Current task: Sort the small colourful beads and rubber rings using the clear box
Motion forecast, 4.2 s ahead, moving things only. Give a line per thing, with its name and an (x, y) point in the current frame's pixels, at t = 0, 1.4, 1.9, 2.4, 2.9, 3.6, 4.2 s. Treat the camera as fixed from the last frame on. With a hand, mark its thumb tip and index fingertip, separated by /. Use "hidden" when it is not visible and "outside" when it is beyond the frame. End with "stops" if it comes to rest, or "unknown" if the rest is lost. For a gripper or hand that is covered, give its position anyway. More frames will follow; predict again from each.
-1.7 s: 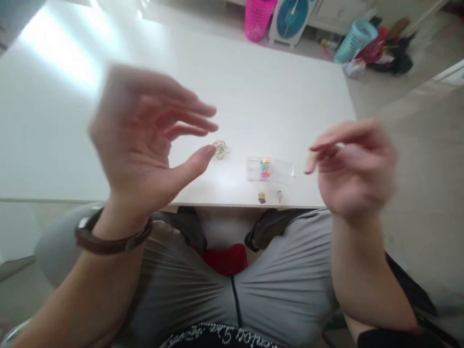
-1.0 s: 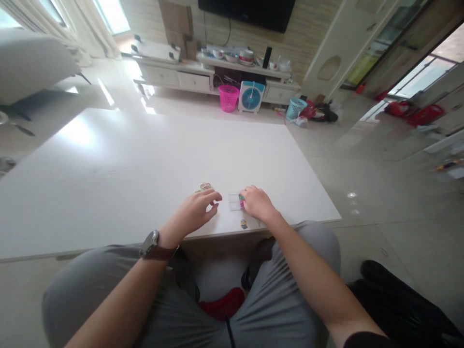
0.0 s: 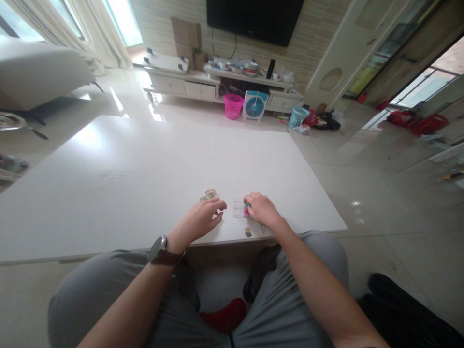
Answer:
green bead: (247, 204) (197, 197) (204, 205) (210, 212) (209, 214) (213, 212) hidden
left hand: (220, 214)/(225, 214) (196, 200)/(201, 199) (206, 213)/(209, 213) (206, 214)/(211, 213) (204, 214)/(209, 215) (212, 214)/(216, 215) (215, 212)/(216, 217)
right hand: (251, 205)/(246, 205) (239, 205)/(239, 206) (257, 199)/(255, 201) (253, 203)/(250, 205) stops

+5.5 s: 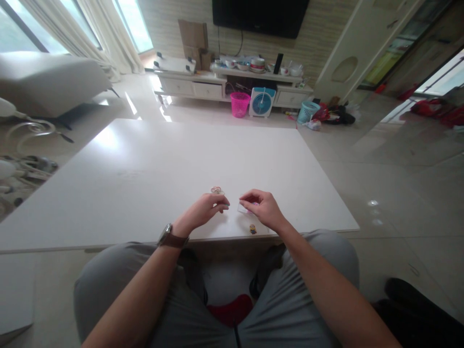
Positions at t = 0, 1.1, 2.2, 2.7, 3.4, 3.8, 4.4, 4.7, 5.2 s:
green bead: hidden (227, 200) (225, 197) (224, 197) (219, 207) (216, 212) hidden hidden hidden
left hand: (228, 206)/(229, 209) (226, 198)/(228, 202) (225, 196)/(225, 199) (226, 198)/(226, 198) (220, 212)/(218, 215) (216, 215)/(220, 214) (228, 201)/(229, 196) (237, 207)/(237, 202) (234, 204)/(237, 203)

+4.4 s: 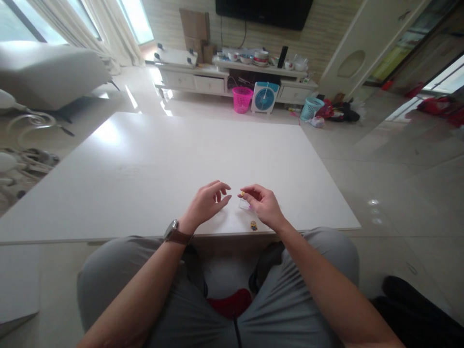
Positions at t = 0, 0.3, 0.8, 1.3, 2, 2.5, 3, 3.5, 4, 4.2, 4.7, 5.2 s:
left hand: (230, 197)/(230, 192) (238, 203)/(238, 198) (235, 200)/(238, 199) (235, 201)/(237, 200) (236, 201)/(235, 203) (235, 200)/(234, 202) (237, 202)/(239, 199) (208, 203)/(211, 205) (217, 209)/(221, 206) (218, 207)/(221, 208) (217, 205)/(221, 200) (217, 204)/(221, 201)
right hand: (241, 194)/(241, 192) (236, 200)/(236, 197) (234, 201)/(234, 202) (235, 201)/(236, 202) (239, 199)/(237, 202) (239, 199)/(237, 200) (236, 199)/(236, 202) (241, 198)/(240, 203) (265, 181)/(261, 184) (264, 189)/(259, 189) (258, 200)/(254, 201) (258, 200)/(256, 202)

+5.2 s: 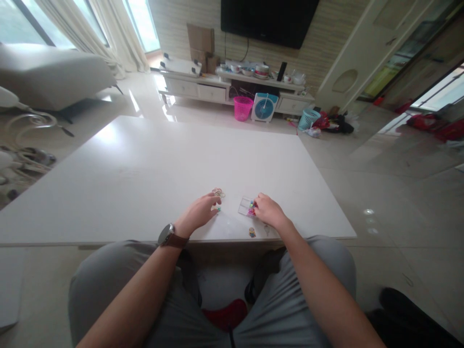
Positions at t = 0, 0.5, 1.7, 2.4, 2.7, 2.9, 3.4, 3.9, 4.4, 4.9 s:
light blue bead: hidden (249, 202) hidden (210, 211) (210, 211) (212, 212) (213, 213) hidden hidden hidden
left hand: (217, 210)/(220, 207) (223, 207)/(227, 205) (203, 214)/(209, 215) (206, 212)/(215, 209) (208, 213)/(218, 210) (208, 213)/(217, 209) (209, 214)/(217, 208) (214, 216)/(219, 210) (219, 214)/(222, 211) (226, 210)/(226, 208)
right hand: (257, 207)/(255, 209) (250, 205)/(248, 205) (244, 207)/(242, 209) (243, 208)/(242, 211) (243, 208)/(242, 211) (243, 209)/(242, 211) (243, 209)/(242, 211) (244, 208)/(243, 211) (244, 208)/(243, 211) (257, 203)/(255, 205)

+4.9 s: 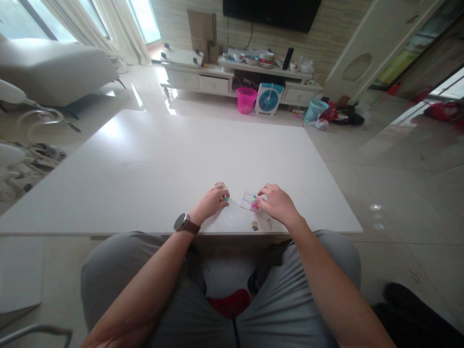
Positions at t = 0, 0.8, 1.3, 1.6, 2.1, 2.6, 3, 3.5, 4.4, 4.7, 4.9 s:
yellow bead: hidden hidden hidden (256, 200) (237, 201) (217, 202) (220, 197) stops
blue bead: hidden hidden hidden hidden hidden hidden hidden (253, 198) (255, 197) (252, 194) (243, 197)
left hand: (229, 203)/(229, 202) (231, 203)/(233, 199) (230, 203)/(232, 200) (229, 203)/(233, 200) (241, 206)/(244, 205) (213, 203)/(222, 198) (214, 203)/(223, 199) (224, 201)/(230, 199) (221, 201)/(229, 198) (223, 200)/(228, 200) (233, 203)/(236, 201)
right hand: (260, 197)/(258, 198) (257, 201)/(255, 202) (256, 201)/(256, 201) (256, 200)/(256, 199) (237, 203)/(238, 206) (248, 195)/(247, 194) (251, 195)/(249, 196) (260, 193)/(256, 193) (258, 196)/(255, 199) (255, 194)/(252, 195) (244, 197)/(243, 199)

